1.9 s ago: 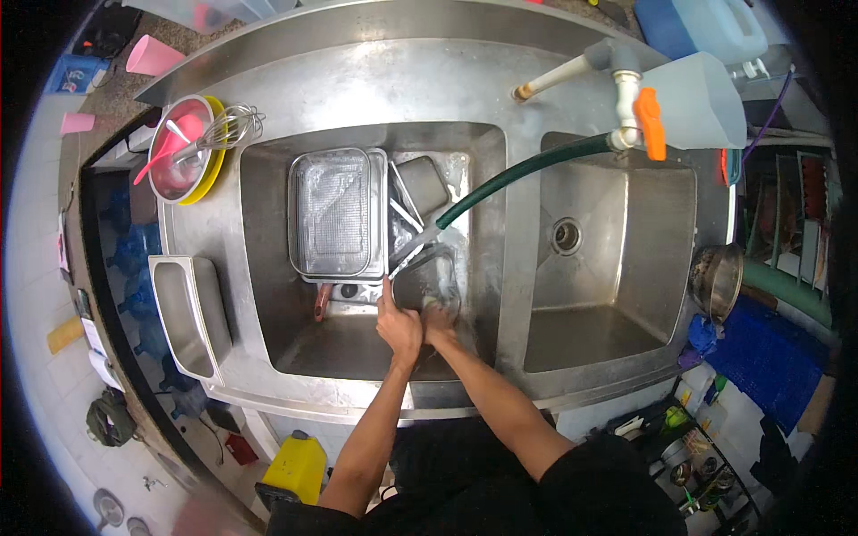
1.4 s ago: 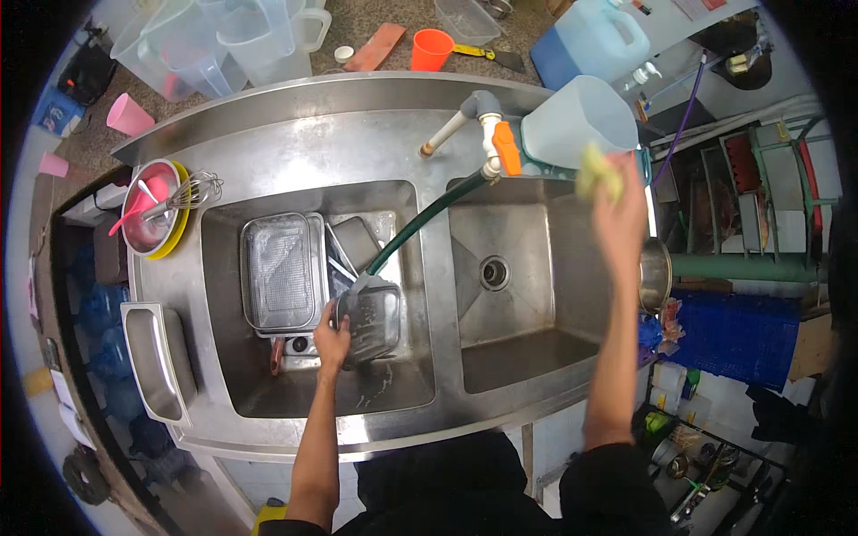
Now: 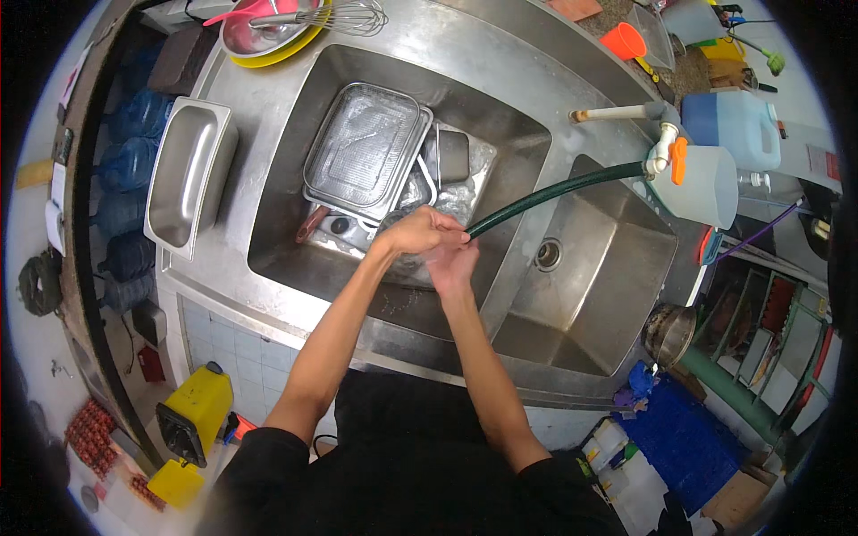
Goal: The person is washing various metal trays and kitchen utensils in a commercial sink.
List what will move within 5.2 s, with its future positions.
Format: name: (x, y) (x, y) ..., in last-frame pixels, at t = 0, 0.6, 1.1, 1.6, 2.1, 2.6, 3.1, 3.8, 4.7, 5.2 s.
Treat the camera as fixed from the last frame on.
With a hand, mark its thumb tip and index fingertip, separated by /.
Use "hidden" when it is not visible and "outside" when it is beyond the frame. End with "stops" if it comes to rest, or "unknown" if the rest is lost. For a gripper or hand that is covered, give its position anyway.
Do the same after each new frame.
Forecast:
green water hose: (554, 189) (561, 181) (561, 181) (561, 181) (561, 181) (549, 176) (564, 191) (538, 167) stops
shallow steel tray: (406, 261) (406, 261) (406, 261) (406, 261) (406, 261) (412, 254) (432, 251) (385, 249) (467, 208) (473, 69)
left hand: (464, 239)/(466, 240) (448, 253)/(466, 251) (442, 214)/(453, 213) (451, 197)/(467, 208) (450, 179)/(474, 187) (395, 217)/(375, 217) (422, 257)/(437, 232) (330, 251)/(316, 214) (383, 242)/(432, 203) (420, 93)/(406, 79)
right hand: (474, 224)/(446, 215) (467, 229)/(467, 258) (445, 193)/(441, 195) (427, 201)/(427, 199) (451, 167)/(448, 159) (451, 197)/(453, 199) (452, 219)/(448, 220) (440, 181)/(442, 183) (465, 164)/(455, 168) (444, 158)/(423, 165)

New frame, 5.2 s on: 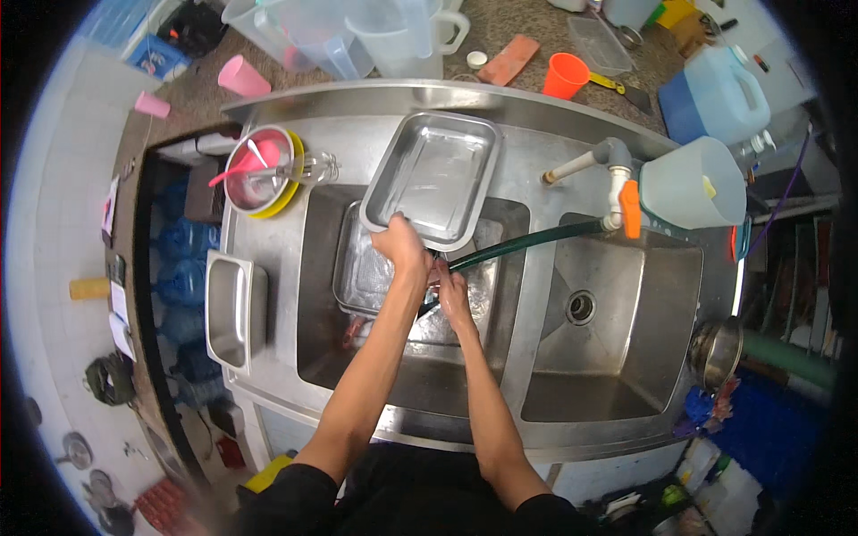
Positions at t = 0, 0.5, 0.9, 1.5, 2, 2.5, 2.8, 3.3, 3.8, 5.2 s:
green water hose: (526, 241) (539, 249) (546, 245) (535, 248) (533, 249) (531, 252) (539, 250) (558, 246) (537, 373) (540, 272)
wire mesh basket with steel tray: (365, 265) (365, 265) (401, 259) (376, 278) (369, 346) (385, 385) (409, 387) (434, 377) (408, 367) (427, 356)
left hand: (398, 214)/(385, 203) (362, 198)/(384, 206) (364, 297)/(360, 311) (378, 327)/(368, 321) (333, 351)/(322, 347) (357, 360)/(359, 347) (373, 369)/(374, 358) (385, 365)/(388, 359) (364, 379)/(362, 374) (387, 340)/(393, 328)
right hand: (442, 260)/(429, 269) (449, 264)/(431, 274) (447, 252)/(435, 267) (437, 273)/(422, 288) (438, 280)/(430, 286) (442, 290)/(435, 297) (453, 291)/(453, 299) (469, 287)/(472, 294) (490, 491)/(496, 481) (435, 301)/(444, 297)

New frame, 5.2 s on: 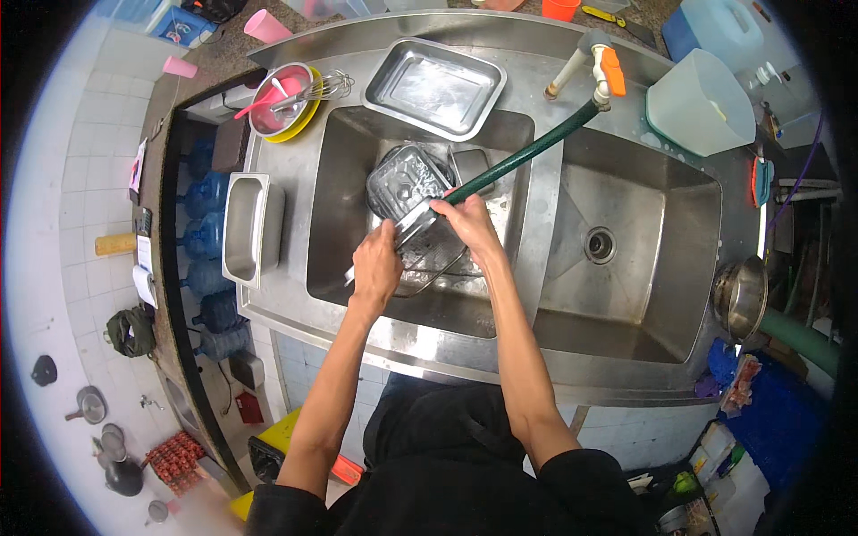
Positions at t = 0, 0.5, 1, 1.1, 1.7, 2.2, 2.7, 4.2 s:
wire mesh basket with steel tray: (418, 248) (418, 239) (416, 237) (407, 235) (391, 243) (377, 265) (359, 249) (314, 263)
deep rectangular steel pan: (252, 228) (252, 228) (252, 228) (252, 228) (252, 228) (252, 228) (252, 228) (174, 239)
left hand: (385, 248)/(391, 233) (393, 249)/(391, 231) (379, 240)/(374, 206) (362, 239)/(352, 209) (363, 268)/(336, 229) (333, 284)/(312, 260) (387, 225)/(360, 201) (176, 284)/(145, 262)
right hand: (431, 203)/(441, 202) (433, 212)/(446, 208) (429, 197)/(448, 194) (426, 192)/(445, 187) (423, 216)/(415, 222) (443, 243)/(451, 203) (466, 274)/(439, 230) (347, 181)/(355, 161)

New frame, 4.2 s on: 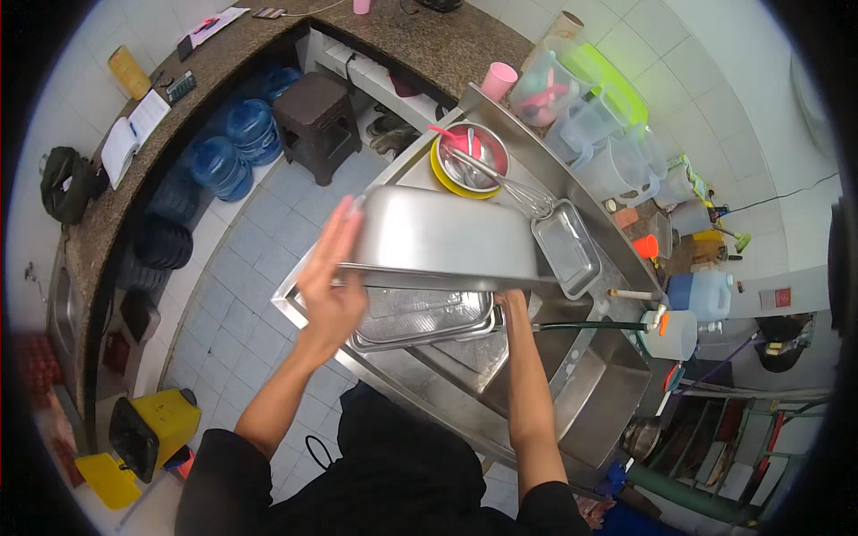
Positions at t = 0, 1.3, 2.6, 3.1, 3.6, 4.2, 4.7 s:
wire mesh basket with steel tray: (422, 315) (410, 272) (421, 263) stops
deep rectangular steel pan: (445, 239) (369, 264) (387, 240) stops
small steel lid with knob: hidden hidden (484, 304) (509, 325) (483, 332) hidden hidden
shallow steel tray: (486, 284) (486, 284) (486, 284) (486, 284) (486, 284) (486, 284) (469, 295)
left hand: (347, 263)/(359, 209) (336, 303)/(342, 293) (491, 311)/(470, 316) (495, 331)/(493, 326) (473, 335)/(476, 315) (412, 290)/(413, 275) (451, 329)/(439, 318)
right hand: (479, 267)/(485, 253) (446, 284)/(424, 281) (479, 329)/(486, 320) (508, 327)/(519, 325) (497, 321)/(496, 319) (452, 253)/(447, 248) (512, 321)/(526, 315)

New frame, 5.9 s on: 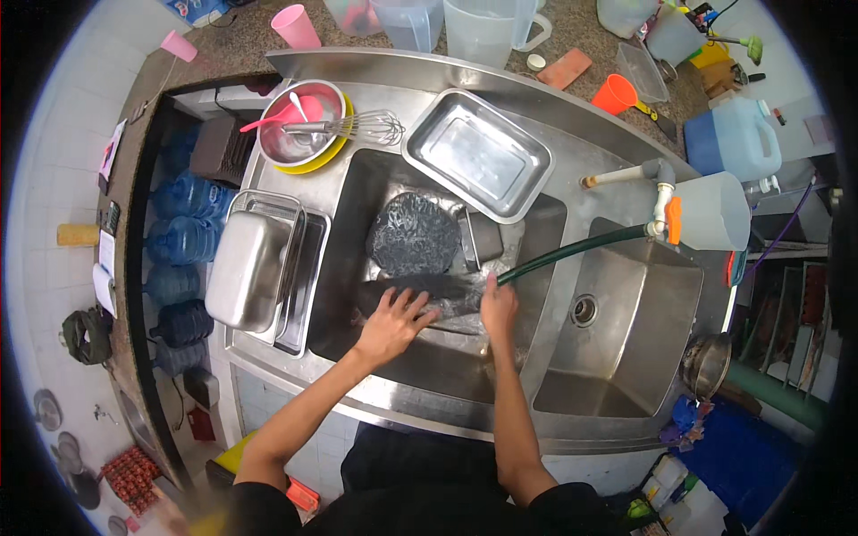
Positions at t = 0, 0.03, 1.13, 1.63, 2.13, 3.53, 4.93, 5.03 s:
shallow steel tray: (422, 295) (417, 299) (447, 330) (497, 317) (482, 212) (491, 153) stops
dark shallow steel tray: hidden hidden (443, 334) (413, 307) (423, 142) stops
metal tongs: hidden hidden hidden hidden hidden (455, 305) (415, 276) (424, 278)
metal spoon: hidden hidden hidden hidden hidden (457, 320) (467, 294) (464, 296)
left hand: (409, 323)/(431, 306) (407, 328)/(429, 311) (358, 338)/(389, 308) (371, 314)/(380, 289) (340, 236)/(368, 226) (433, 344)/(430, 325) (434, 292)/(438, 285) (446, 290)/(443, 287)
right hand: (488, 274)/(487, 281) (494, 275)/(493, 283) (553, 311)/(553, 297) (590, 300)/(591, 290) (549, 211)/(557, 193) (457, 300)/(443, 311) (478, 318)/(469, 322) (472, 320)/(462, 321)

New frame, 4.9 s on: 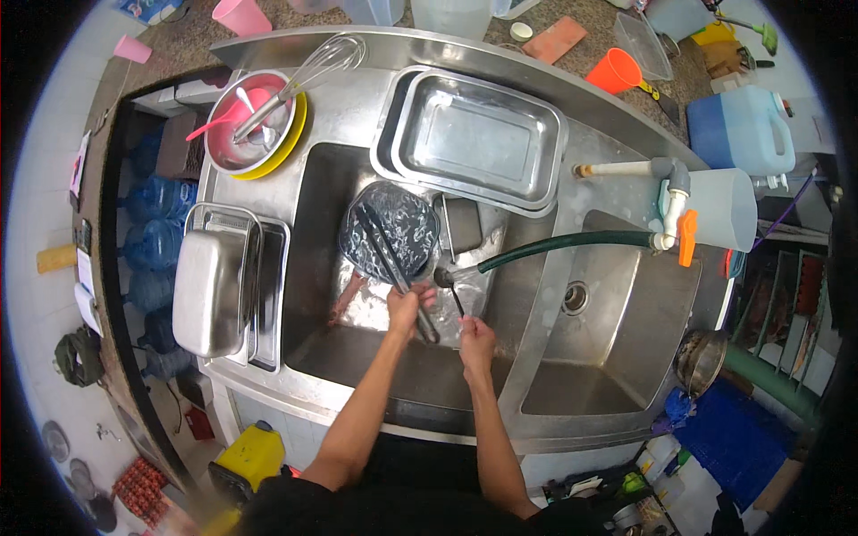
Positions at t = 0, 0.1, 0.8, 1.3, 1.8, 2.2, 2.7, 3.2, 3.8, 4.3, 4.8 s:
green water hose: (563, 241) (563, 241) (563, 241) (563, 241) (563, 241) (563, 241) (563, 241) (563, 241) (548, 240) (532, 224) (538, 218)
metal tongs: (395, 272) (405, 274) (416, 265) (362, 275) (349, 296) (354, 300) (375, 281) (412, 260) (442, 249) (368, 263) (386, 257)
metal spoon: (452, 291) (449, 294) (432, 265) hidden hidden hidden hidden hidden hidden hidden hidden
small square steel container: (460, 224) (460, 224) (460, 224) (462, 235) (438, 287) (455, 264) (442, 279) (461, 281) (436, 270) (405, 296) (446, 280)
left hand: (417, 289)/(420, 281) (429, 287)/(426, 283) (430, 269)/(429, 274) (391, 293)/(385, 296) (378, 309)/(372, 313) (383, 313)/(383, 304) (397, 294)/(391, 298) (433, 278)/(429, 276) (423, 293)/(415, 286) (380, 288)/(373, 289) (409, 281)/(404, 286)
right hand: (464, 318)/(454, 320) (458, 320)/(448, 321) (438, 289)/(433, 292) (449, 248)/(457, 245) (445, 281)/(452, 275) (455, 257)/(458, 255) (448, 270)/(451, 264) (458, 285)/(469, 274) (455, 265)/(466, 267) (447, 249)/(447, 254) (451, 277)/(458, 269)

